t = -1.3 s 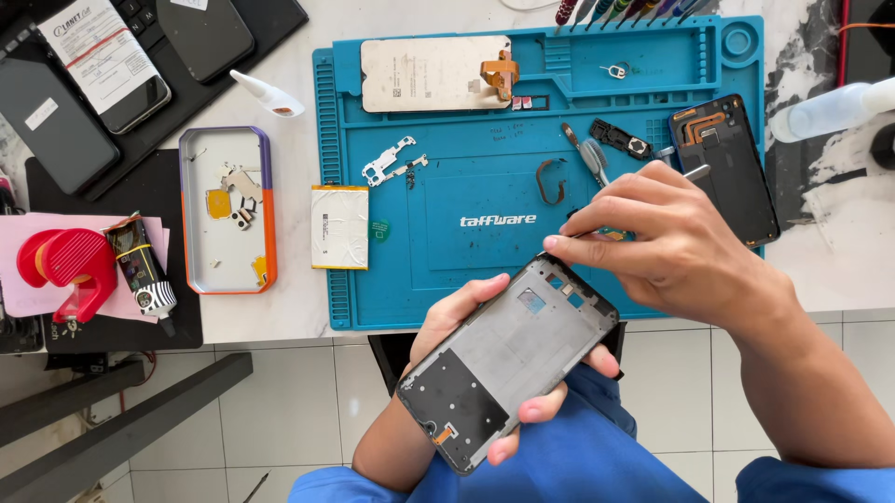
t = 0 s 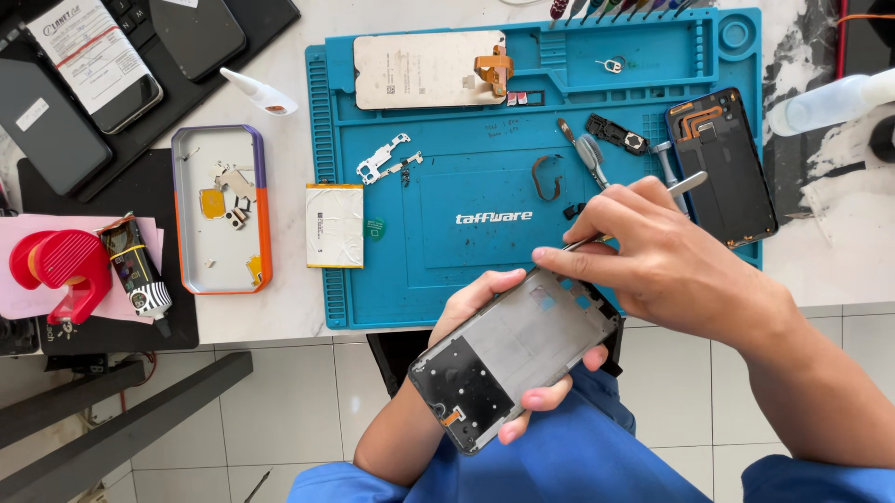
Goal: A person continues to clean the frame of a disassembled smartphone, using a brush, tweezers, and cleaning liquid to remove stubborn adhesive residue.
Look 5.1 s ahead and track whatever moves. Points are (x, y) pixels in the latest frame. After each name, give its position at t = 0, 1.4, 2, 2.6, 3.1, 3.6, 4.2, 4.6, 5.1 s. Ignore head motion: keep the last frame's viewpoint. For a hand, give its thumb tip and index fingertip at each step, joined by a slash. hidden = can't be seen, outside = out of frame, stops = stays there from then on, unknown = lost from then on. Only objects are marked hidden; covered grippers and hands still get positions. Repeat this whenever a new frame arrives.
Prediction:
black and grey smartphone frame: (515, 356) (509, 334) (514, 330) (517, 330) (522, 321) (494, 331) (503, 326) stops
metal tweezers: (632, 214) (570, 267) (568, 267) (566, 269) (568, 257) (571, 254) (573, 250) stops
left hand: (524, 272)/(587, 295) (469, 327)/(485, 249) (476, 329)/(481, 250) (489, 335)/(490, 256) (499, 321)/(504, 247) (467, 276)/(506, 221) (481, 267)/(521, 220) (473, 264)/(514, 217) (475, 271)/(514, 219)
right hand: (597, 243)/(540, 259) (566, 277)/(545, 243) (559, 273)/(539, 240) (557, 277)/(539, 243) (561, 258)/(544, 228) (569, 260)/(549, 232) (572, 253)/(549, 233) (583, 250)/(561, 235) (579, 250)/(560, 235)

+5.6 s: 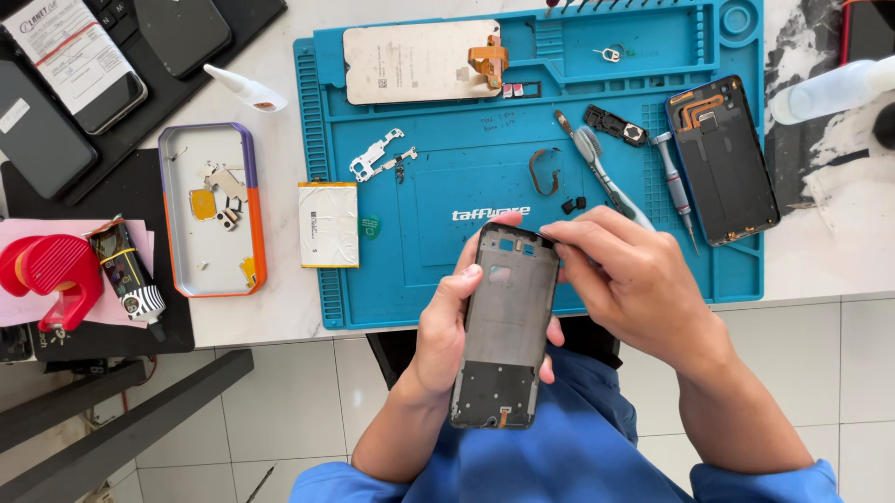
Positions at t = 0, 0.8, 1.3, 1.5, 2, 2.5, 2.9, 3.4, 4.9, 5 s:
black and grey smartphone frame: (505, 326) (507, 334) (504, 344) (509, 346) (515, 347) (520, 347) (523, 347) (524, 351) (473, 257) (473, 248)
metal tweezers: hidden hidden (606, 235) (614, 216) (612, 209) (610, 216) (623, 209) (600, 228) (623, 248) (614, 249)
left hand: (482, 265)/(521, 219) (499, 266)/(544, 248) (499, 261)/(572, 319) (505, 252)/(587, 291) (522, 246)/(600, 297) (534, 249)/(606, 297) (537, 248)/(610, 300) (539, 256)/(615, 308) (481, 245)/(488, 204) (495, 241)/(487, 195)
right hand: (566, 245)/(546, 232) (541, 232)/(522, 230) (548, 225)/(524, 242) (557, 219)/(531, 241) (568, 216)/(534, 250) (544, 242)/(534, 249) (557, 228)/(554, 241) (548, 249)/(537, 258) (591, 233)/(582, 232) (577, 238)/(573, 232)

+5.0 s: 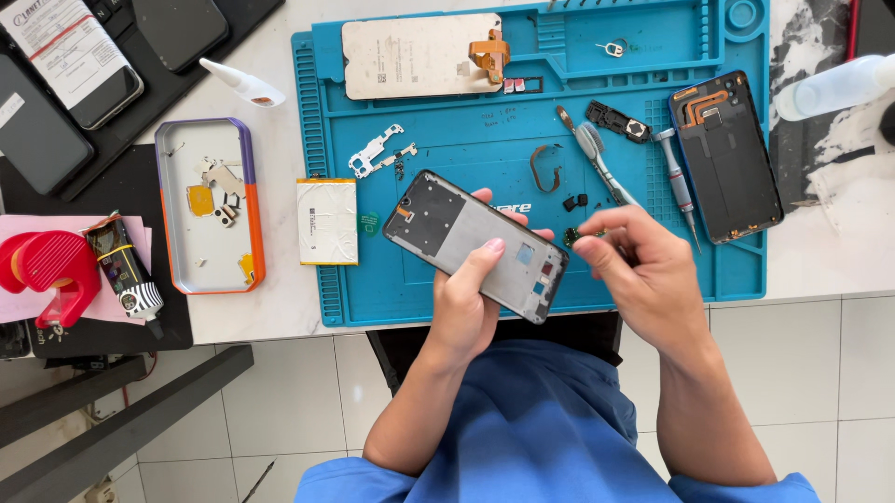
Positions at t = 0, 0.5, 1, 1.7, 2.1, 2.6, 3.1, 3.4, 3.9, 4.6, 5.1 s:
black and grey smartphone frame: (475, 246) (469, 227) (467, 225) (464, 225) (467, 242) (465, 224) (465, 223) (465, 223) (465, 220) (464, 223) (478, 231)
metal tweezers: (618, 247) (572, 249) (561, 260) (554, 256) (556, 259) (570, 250) (561, 263) (558, 262) (554, 259) (554, 260) (544, 245)
left hand: (498, 239)/(490, 192) (507, 228)/(495, 190) (509, 225)/(495, 191) (499, 228)/(494, 188) (500, 249)/(490, 196) (512, 255)/(469, 196) (498, 243)/(472, 203) (497, 241)/(475, 206) (510, 240)/(483, 203) (502, 239)/(481, 207) (500, 252)/(479, 215)
right hand: (581, 237)/(577, 230) (561, 249)/(549, 235) (552, 259)/(535, 239) (544, 251)/(529, 237) (541, 258)/(531, 249) (552, 244)/(545, 237) (557, 268)/(541, 240) (555, 264)/(539, 238) (547, 258)/(533, 235) (550, 268)/(535, 243) (533, 247)/(530, 236)

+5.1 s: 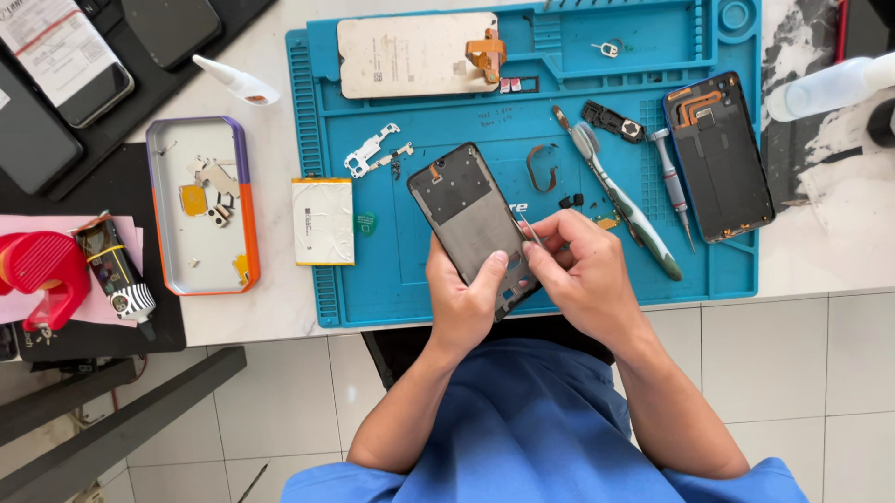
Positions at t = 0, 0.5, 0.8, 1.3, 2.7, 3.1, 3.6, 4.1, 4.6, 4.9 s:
black and grey smartphone frame: (474, 231) (463, 222) (464, 224) (462, 222) (465, 221) (466, 223) (462, 216) (460, 218) (460, 197) (460, 198)
metal tweezers: (540, 245) (554, 267) (551, 261) (557, 265) (551, 255) (549, 255) (548, 246) (568, 242) (574, 259) (566, 270)
left hand: (496, 251)/(475, 214) (510, 239)/(482, 203) (500, 242)/(478, 207) (498, 240)/(476, 207) (509, 243)/(479, 201) (504, 242)/(483, 204) (509, 236)/(477, 193) (493, 234)/(468, 195) (488, 227)/(425, 180) (488, 226)/(404, 174)
right hand: (529, 246)/(526, 236) (551, 272)/(533, 240) (545, 265)/(532, 239) (553, 273)/(532, 240) (539, 260)/(532, 251) (537, 258)/(533, 254) (535, 242)/(533, 247) (564, 243)/(548, 233) (567, 277)/(558, 241) (559, 279)/(550, 254)

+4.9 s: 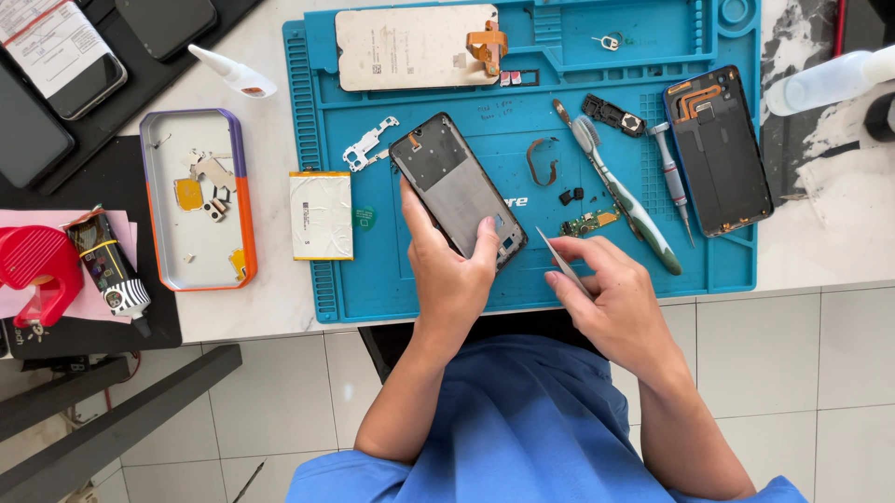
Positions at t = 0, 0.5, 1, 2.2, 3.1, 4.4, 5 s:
metal tweezers: (565, 265) (553, 259) (552, 258) (531, 234) (525, 230) (518, 225) (538, 244)
left hand: (487, 221)/(402, 168) (485, 223)/(402, 176) (485, 224)/(401, 177) (483, 226)/(394, 171) (480, 234)/(381, 172) (481, 231)/(382, 168) (485, 233)/(390, 167)
right hand: (558, 275)/(548, 249) (552, 269)/(542, 255) (549, 268)/(539, 257) (528, 241)/(522, 224) (528, 236)/(519, 212) (525, 237)/(507, 211) (533, 246)/(517, 223)

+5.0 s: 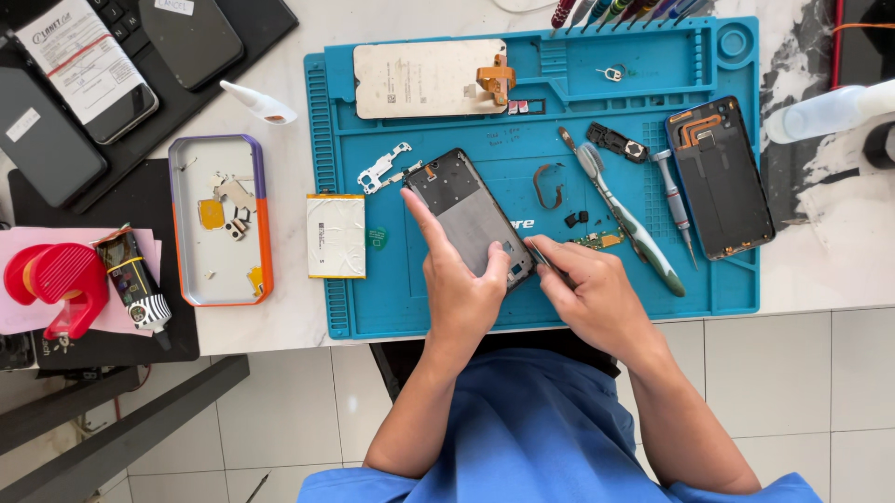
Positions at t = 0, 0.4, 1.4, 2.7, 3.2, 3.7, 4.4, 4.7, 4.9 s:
black and grey smartphone frame: (470, 221) (469, 219) (469, 221) (468, 222) (465, 222) (466, 222) (467, 224) (490, 249) (496, 239)
metal tweezers: (547, 264) (547, 265) (538, 260) (543, 262) (529, 239) (513, 213) (532, 195) (624, 172) (626, 180)
left hand: (495, 253)/(405, 190) (496, 253)/(406, 190) (494, 251)/(406, 188) (497, 255)/(404, 193) (496, 255)/(404, 192) (493, 253)/(404, 190) (495, 253)/(402, 187) (506, 280)/(437, 199) (501, 264)/(460, 183)
right hand: (541, 266)/(526, 243) (541, 265)/(525, 245) (538, 260)/(521, 249) (540, 263)/(523, 252) (523, 240)/(509, 229) (507, 209)/(493, 198) (520, 198)/(508, 167) (638, 188)/(640, 166) (634, 190)/(636, 181)

